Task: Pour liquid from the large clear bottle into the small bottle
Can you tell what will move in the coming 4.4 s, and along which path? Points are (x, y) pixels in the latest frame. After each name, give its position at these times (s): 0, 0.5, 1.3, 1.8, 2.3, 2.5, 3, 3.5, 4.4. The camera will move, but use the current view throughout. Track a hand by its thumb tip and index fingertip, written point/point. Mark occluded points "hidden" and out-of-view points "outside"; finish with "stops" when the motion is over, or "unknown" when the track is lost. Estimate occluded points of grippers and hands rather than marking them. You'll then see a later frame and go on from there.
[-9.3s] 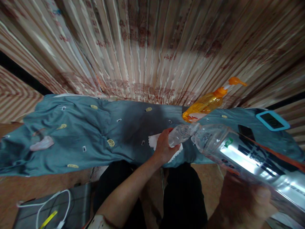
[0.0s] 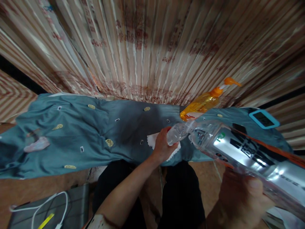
large clear bottle with silver and orange label: (253, 158) (261, 161) (261, 161) (258, 160) (259, 160) (261, 161) (263, 161) (261, 160) (258, 158)
right hand: (247, 171)/(285, 162) (244, 170)/(278, 161) (244, 171)/(285, 165) (244, 169)/(288, 165) (246, 171)/(281, 160) (249, 171)/(279, 158) (253, 172)/(270, 154) unknown

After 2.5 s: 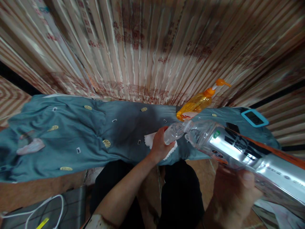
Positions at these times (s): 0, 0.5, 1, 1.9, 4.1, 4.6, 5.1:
right hand: (238, 165)/(264, 152) (242, 166)/(257, 149) unknown

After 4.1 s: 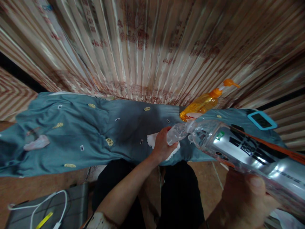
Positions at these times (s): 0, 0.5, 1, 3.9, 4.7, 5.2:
large clear bottle with silver and orange label: (255, 156) (256, 157) (256, 157) hidden (261, 161) (265, 162)
small clear plastic bottle: (177, 133) (177, 133) (177, 133) (177, 132) (182, 131) (185, 130)
left hand: (177, 143)/(172, 129) (177, 143)/(172, 129) (177, 143)/(172, 129) (181, 145)/(173, 125) (188, 121)/(192, 118) (189, 121)/(194, 120)
right hand: (252, 168)/(274, 159) (244, 168)/(289, 161) (245, 169)/(274, 157) unknown

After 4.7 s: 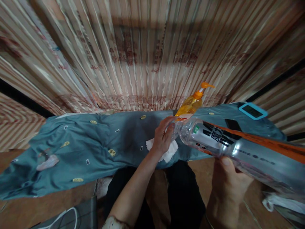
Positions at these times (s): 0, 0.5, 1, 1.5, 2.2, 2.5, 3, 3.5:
large clear bottle with silver and orange label: (236, 148) (235, 147) (235, 146) (236, 143) (237, 141) (236, 139) (237, 139) (238, 150)
left hand: (174, 124)/(178, 120) (174, 123)/(179, 122) (174, 123)/(178, 121) (169, 131)/(164, 120) (173, 139)/(168, 128) stops
right hand: (218, 154)/(241, 147) (222, 155)/(240, 141) (213, 152)/(225, 138) (214, 145)/(222, 134) (215, 144)/(219, 136) (218, 141)/(217, 135) (216, 142)/(218, 133) (211, 152)/(221, 141)

